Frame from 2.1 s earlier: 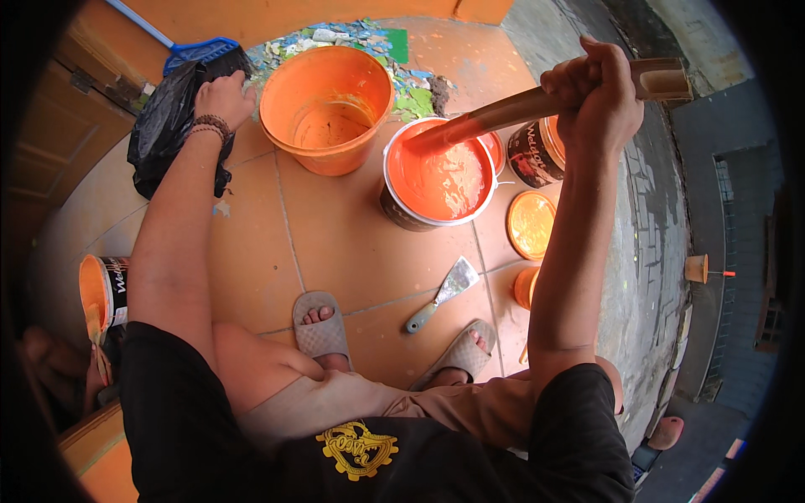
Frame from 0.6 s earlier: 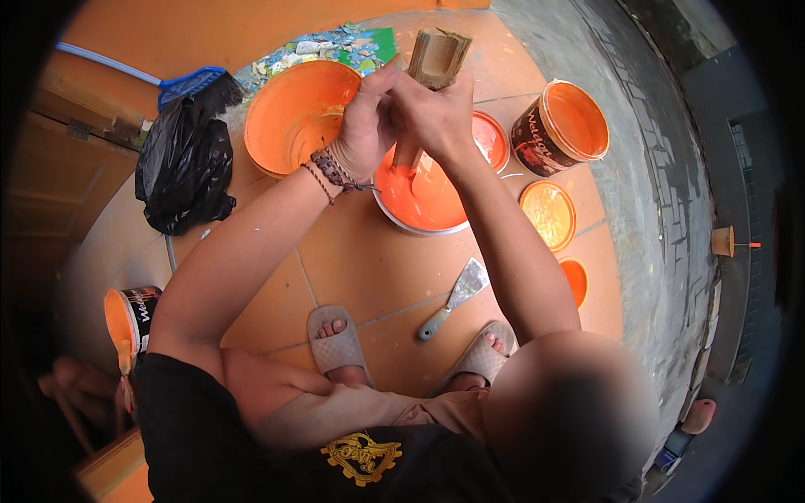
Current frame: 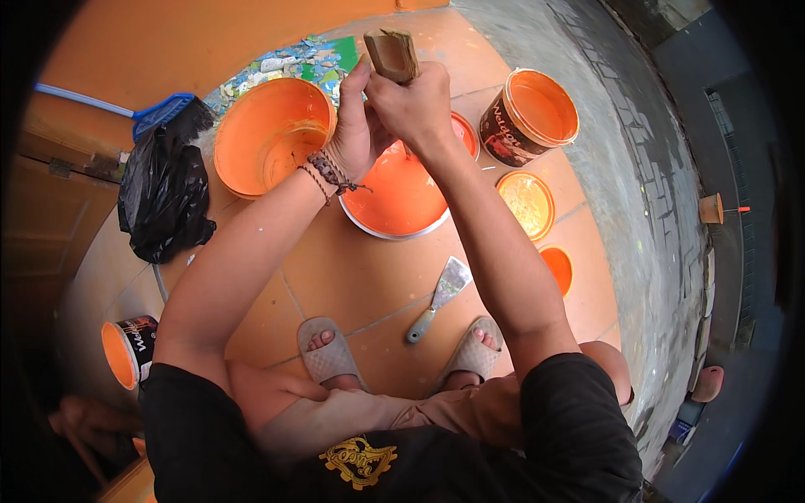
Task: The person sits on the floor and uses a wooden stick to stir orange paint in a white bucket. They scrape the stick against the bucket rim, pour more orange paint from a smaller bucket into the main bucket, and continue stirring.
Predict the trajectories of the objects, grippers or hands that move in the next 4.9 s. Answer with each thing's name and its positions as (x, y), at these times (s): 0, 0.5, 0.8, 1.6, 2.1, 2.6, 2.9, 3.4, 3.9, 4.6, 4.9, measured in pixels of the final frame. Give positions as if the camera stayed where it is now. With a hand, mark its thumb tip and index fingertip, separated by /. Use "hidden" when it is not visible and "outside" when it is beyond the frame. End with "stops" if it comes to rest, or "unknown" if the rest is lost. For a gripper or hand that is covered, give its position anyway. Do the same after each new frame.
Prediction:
wooden stirring stick: (400, 96) (386, 117) (374, 112) (413, 92) (430, 106) (392, 107) (414, 91) (422, 112) (387, 97) (430, 102) (413, 117)
left hand: (364, 57)/(412, 69) (349, 71)/(404, 87) (331, 72)/(381, 85) (392, 46)/(428, 70) (407, 59)/(443, 88) (372, 54)/(411, 91) (385, 44)/(434, 83) (395, 61)/(434, 100) (364, 43)/(406, 77) (405, 46)/(443, 90) (390, 53)/(419, 105)
right hand: (365, 72)/(371, 79) (358, 96)/(366, 107) (345, 93)/(348, 105) (386, 57)/(390, 69) (400, 72)/(405, 90) (369, 69)/(368, 85) (383, 62)/(387, 72) (392, 75)/(396, 88) (356, 67)/(359, 76) (398, 71)/(404, 83) (385, 76)/(384, 88)

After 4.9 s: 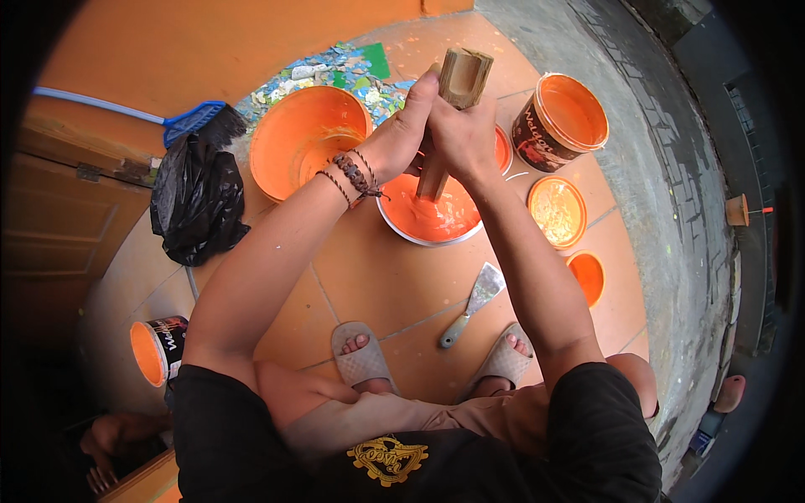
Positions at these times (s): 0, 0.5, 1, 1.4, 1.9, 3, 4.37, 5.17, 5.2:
wooden stirring stick: (449, 126) (423, 103) (450, 119) (422, 117) (449, 114) (446, 100) (436, 98) (411, 137) (407, 136)
left hand: (425, 64)/(453, 113) (394, 60)/(431, 75) (426, 58)/(463, 102) (398, 62)/(434, 90) (421, 59)/(460, 94) (410, 49)/(460, 84) (452, 140)/(446, 132) (423, 178)/(420, 165) (420, 174)/(416, 162)
right hand: (421, 85)/(420, 98) (393, 79)/(397, 85) (423, 83)/(425, 98) (393, 83)/(396, 97) (421, 82)/(424, 94) (417, 79)/(420, 85) (395, 93)/(403, 94) (370, 129)/(380, 133) (368, 128)/(377, 132)

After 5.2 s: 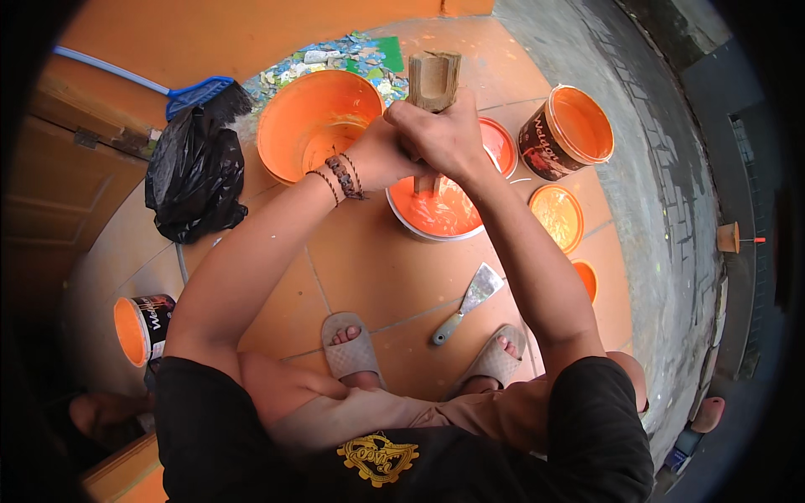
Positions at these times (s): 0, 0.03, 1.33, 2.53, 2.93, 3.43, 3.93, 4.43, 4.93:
wooden stirring stick: (430, 123) (427, 122) (434, 122) (456, 91) (468, 89) (484, 91) (462, 120) (419, 103) (458, 94)
left hand: (436, 166)/(433, 153) (433, 162)/(430, 150) (447, 171)/(441, 159) (472, 116)/(467, 100) (481, 111)/(484, 110) (512, 106)/(502, 107) (486, 146)/(476, 144) (451, 128)/(435, 135) (481, 111)/(469, 117)
right hand: (395, 109)/(402, 116) (392, 108)/(399, 114) (399, 108)/(410, 118) (430, 55)/(439, 61) (416, 33)/(436, 54) (452, 40)/(459, 59) (429, 67)/(445, 91) (356, 2)/(386, 49) outside/(418, 45)

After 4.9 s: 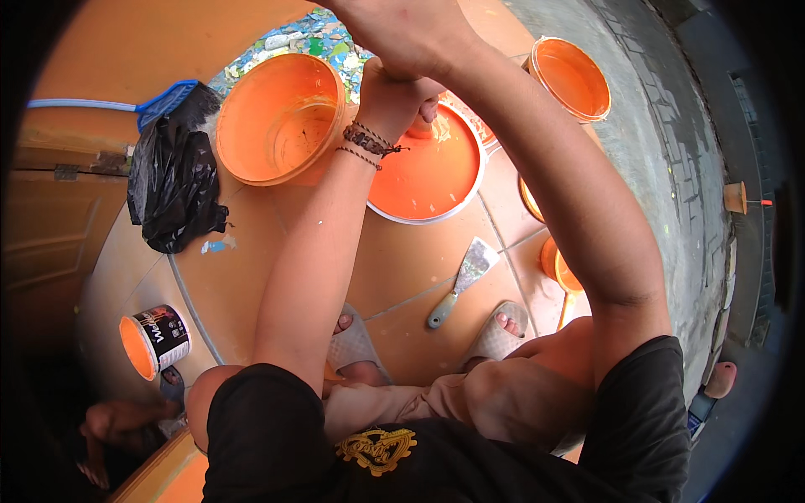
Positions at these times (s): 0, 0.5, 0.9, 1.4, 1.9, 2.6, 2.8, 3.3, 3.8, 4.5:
wooden stirring stick: (407, 65) (426, 92) (388, 89) (420, 63) (441, 93) (420, 66) (457, 67) (453, 96) (426, 64) (434, 95)
left hand: (446, 80)/(432, 89) (474, 120)/(457, 121) (431, 112)/(414, 122) (451, 81)/(440, 96) (478, 125)/(459, 127) (450, 84)/(434, 97) (480, 87)/(467, 97) (475, 134)/(459, 134) (456, 81)/(441, 92) (461, 126)/(439, 130)
right hand: outside/(340, 19) outside/(370, 31) outside/(332, 34) outside/(349, 8) outside/(390, 29) outside/(384, 3) outside/(422, 2) outside/(431, 20) outside/(404, 4) outside/(397, 25)

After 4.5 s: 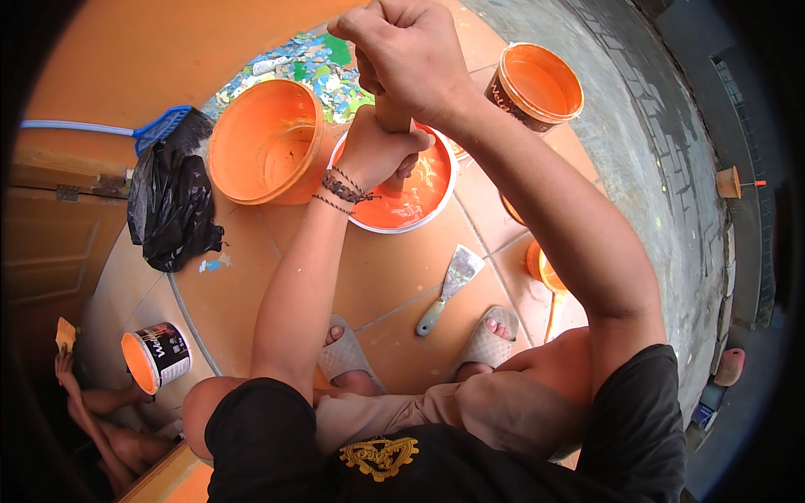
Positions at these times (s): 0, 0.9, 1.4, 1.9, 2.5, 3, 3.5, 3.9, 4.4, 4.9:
wooden stirring stick: (394, 111) (422, 97) (381, 108) (392, 78) (425, 102) (426, 64) (374, 87) (392, 106) (381, 82) (371, 90)
left hand: (427, 137)/(406, 142) (456, 119)/(445, 122) (410, 131)/(393, 142) (425, 90)/(412, 103) (454, 136)/(436, 139) (461, 91)/(435, 106) (418, 72)/(413, 89) (429, 120)/(420, 123) (423, 110)/(401, 122) (410, 76)/(404, 92)
right hand: (334, 18)/(349, 52) (356, 14)/(378, 47) (342, 23)/(353, 51) outside/(360, 24) outside/(401, 27) unknown

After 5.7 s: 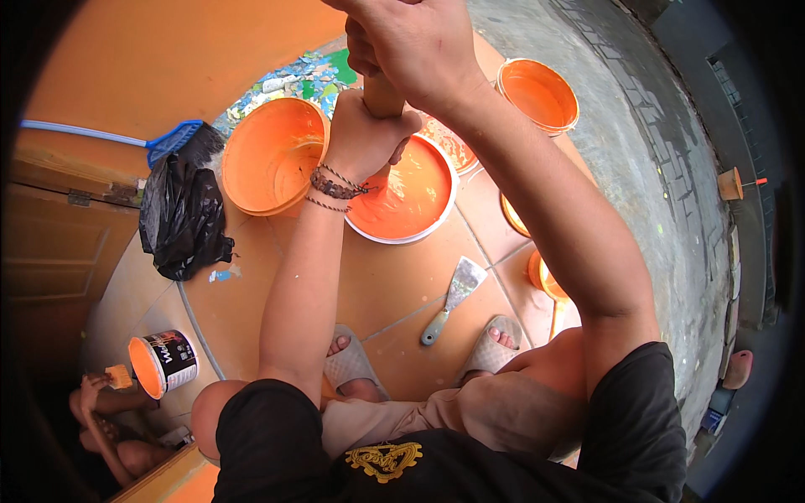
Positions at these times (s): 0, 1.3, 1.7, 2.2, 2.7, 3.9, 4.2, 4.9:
wooden stirring stick: (384, 96) (377, 86) (393, 111) (390, 116) (381, 96) (381, 116) (393, 126) (381, 112)
left hand: (417, 118)/(401, 130) (413, 102)/(399, 118) (428, 119)/(417, 131) (423, 139)/(405, 146) (418, 100)/(408, 112) (415, 109)/(409, 121) (426, 144)/(411, 150) (423, 102)/(420, 109)
right hand: outside/(355, 33) outside/(342, 22) (317, 51)/(348, 71) (348, 23)/(362, 54) (310, 28)/(335, 50) (304, 66)/(327, 80) (329, 45)/(348, 68) (306, 53)/(333, 69)

